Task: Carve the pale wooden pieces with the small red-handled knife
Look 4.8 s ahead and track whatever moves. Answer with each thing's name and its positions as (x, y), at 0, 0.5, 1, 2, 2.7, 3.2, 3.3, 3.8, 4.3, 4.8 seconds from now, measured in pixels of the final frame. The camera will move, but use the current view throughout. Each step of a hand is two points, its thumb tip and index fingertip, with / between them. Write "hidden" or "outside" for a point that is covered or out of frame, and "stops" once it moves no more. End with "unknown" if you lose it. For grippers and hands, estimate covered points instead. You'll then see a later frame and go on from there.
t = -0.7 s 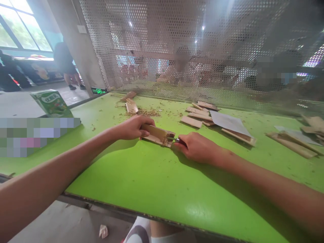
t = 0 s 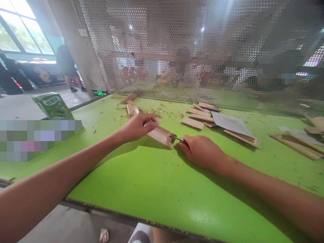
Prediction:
curved pale wooden piece: (160, 135) (162, 135) (165, 137) (161, 137) (162, 137) (162, 141) (162, 141) (162, 142) stops
small red-handled knife: (182, 140) (184, 142) (185, 144) (181, 143) (181, 146) (181, 147) (181, 148) (181, 148) (179, 150) (180, 155)
left hand: (158, 125)/(156, 127) (159, 126)/(159, 127) (164, 132)/(162, 130) (158, 129)/(158, 131) (160, 128)/(160, 130) (160, 132)/(160, 136) (160, 132)/(160, 135) (161, 133)/(161, 136) (160, 135)/(159, 138) (161, 133)/(161, 135)
right hand: (180, 143)/(187, 148) (180, 146)/(189, 152) (184, 150)/(190, 155) (179, 147)/(184, 148) (178, 151)/(186, 157) (180, 151)/(186, 154) (180, 151)/(186, 154) (180, 153)/(186, 154) (178, 154)/(184, 155) (178, 160)/(185, 166)

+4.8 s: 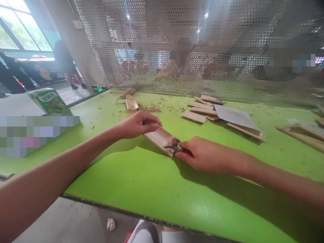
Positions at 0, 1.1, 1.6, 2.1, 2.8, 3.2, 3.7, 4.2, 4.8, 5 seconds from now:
curved pale wooden piece: (161, 139) (158, 140) (158, 141) (160, 137) (157, 132) (158, 131) (159, 132) (158, 135) (158, 137) (158, 138)
small red-handled knife: (180, 149) (178, 149) (177, 153) (181, 148) (180, 141) (180, 142) (182, 140) (178, 142) (184, 144) (180, 146)
left hand: (160, 128)/(160, 130) (159, 131)/(159, 136) (158, 132)/(159, 134) (158, 126)/(156, 131) (154, 121)/(146, 128) (153, 122)/(147, 129) (156, 122)/(153, 128) (157, 125)/(158, 128) (156, 127)/(158, 129) (156, 128)/(158, 131)
right hand: (177, 155)/(185, 161) (176, 152)/(182, 154) (174, 157)/(182, 163) (179, 151)/(186, 157) (179, 146)/(186, 149) (178, 146)/(187, 153) (179, 143)/(187, 148) (176, 146)/(181, 147) (179, 148)/(188, 153) (177, 150)/(185, 153)

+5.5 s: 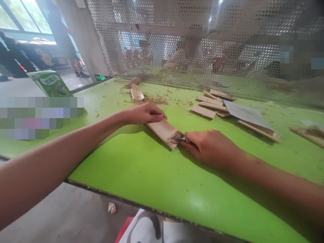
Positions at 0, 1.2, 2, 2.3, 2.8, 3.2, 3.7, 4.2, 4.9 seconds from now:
curved pale wooden piece: (164, 131) (167, 129) (168, 126) (168, 126) (168, 126) (168, 126) (167, 130) (165, 132) (164, 134)
small red-handled knife: (185, 139) (187, 140) (188, 138) (189, 138) (190, 138) (189, 139) (192, 138) (186, 142) (189, 142)
left hand: (164, 121)/(165, 124) (167, 116)/(163, 122) (165, 114)/(161, 121) (164, 114)/(155, 120) (164, 114)/(156, 123) (165, 114)/(158, 123) (166, 117)/(163, 124) (165, 120)/(166, 124) (166, 122)/(165, 127)
right hand: (183, 144)/(191, 148) (186, 144)/(191, 149) (188, 141)/(192, 145) (188, 141)/(194, 147) (190, 142)/(195, 150) (189, 142)/(195, 150) (186, 142)/(195, 149) (183, 144)/(192, 147) (189, 147)/(196, 153)

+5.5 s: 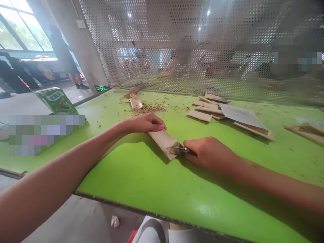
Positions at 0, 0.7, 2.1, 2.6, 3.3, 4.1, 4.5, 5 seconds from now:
curved pale wooden piece: (164, 142) (164, 141) (172, 127) (178, 129) (175, 123) (191, 116) (188, 122) (185, 125)
small red-handled knife: (185, 150) (185, 152) (192, 135) (196, 135) (197, 126) (217, 123) (217, 118) (206, 122)
left hand: (165, 130)/(162, 136) (164, 130)/(160, 135) (170, 116)/(165, 122) (173, 124)/(169, 131) (168, 113)/(164, 122) (182, 124)/(185, 121) (184, 127)/(184, 122) (186, 131)/(188, 129)
right hand: (185, 154)/(191, 157) (190, 158)/(191, 162) (193, 138)/(196, 142) (202, 138)/(198, 143) (205, 129)/(200, 133) (202, 118)/(199, 120) (201, 120)/(201, 125) (195, 129)/(202, 133)

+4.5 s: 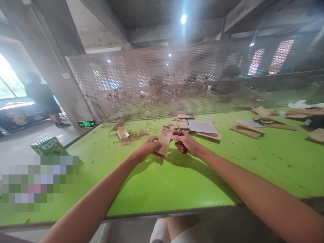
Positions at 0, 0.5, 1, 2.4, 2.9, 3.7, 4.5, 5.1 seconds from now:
curved pale wooden piece: (165, 141) (162, 144) (158, 148) (165, 144) (162, 145) (160, 147) (164, 144) (161, 141)
small red-handled knife: (180, 135) (175, 138) (176, 144) (178, 132) (178, 140) (176, 145) (179, 137) (177, 136)
left hand: (162, 145)/(162, 142) (163, 148)/(165, 147) (161, 153)/(159, 156) (168, 146)/(168, 148) (163, 148)/(163, 148) (161, 153)/(159, 155) (166, 148)/(165, 150) (163, 145)/(163, 143)
right hand: (170, 138)/(172, 141) (170, 145)/(175, 147) (179, 146)/(180, 149) (180, 135)/(180, 139) (182, 142)/(182, 145) (182, 146)/(181, 148) (182, 139)/(183, 140) (178, 140)/(178, 142)

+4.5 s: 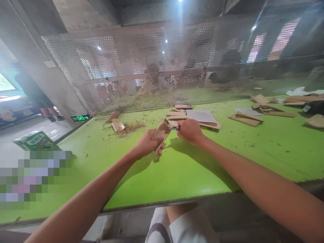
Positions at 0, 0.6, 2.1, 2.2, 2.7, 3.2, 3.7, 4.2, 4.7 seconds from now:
curved pale wooden piece: (161, 135) (158, 132) (147, 143) stops
small red-handled knife: (177, 128) (175, 126) (165, 141) (166, 139) (163, 142) (163, 143) (160, 142) (160, 147) (160, 143)
left hand: (164, 139)/(163, 141) (160, 136)/(161, 134) (144, 143)/(145, 145) (145, 143)/(146, 143) (143, 142)/(151, 140) (144, 142)/(151, 141) (144, 140)/(148, 143) (148, 137)/(142, 142) (147, 138)/(141, 143)
right hand: (180, 129)/(181, 130) (175, 130)/(176, 133) (164, 145)/(167, 148) (165, 142)/(167, 145) (163, 144)/(164, 144) (164, 147)/(166, 149) (161, 145)/(165, 145) (161, 150)/(165, 151) (162, 148)/(164, 147)

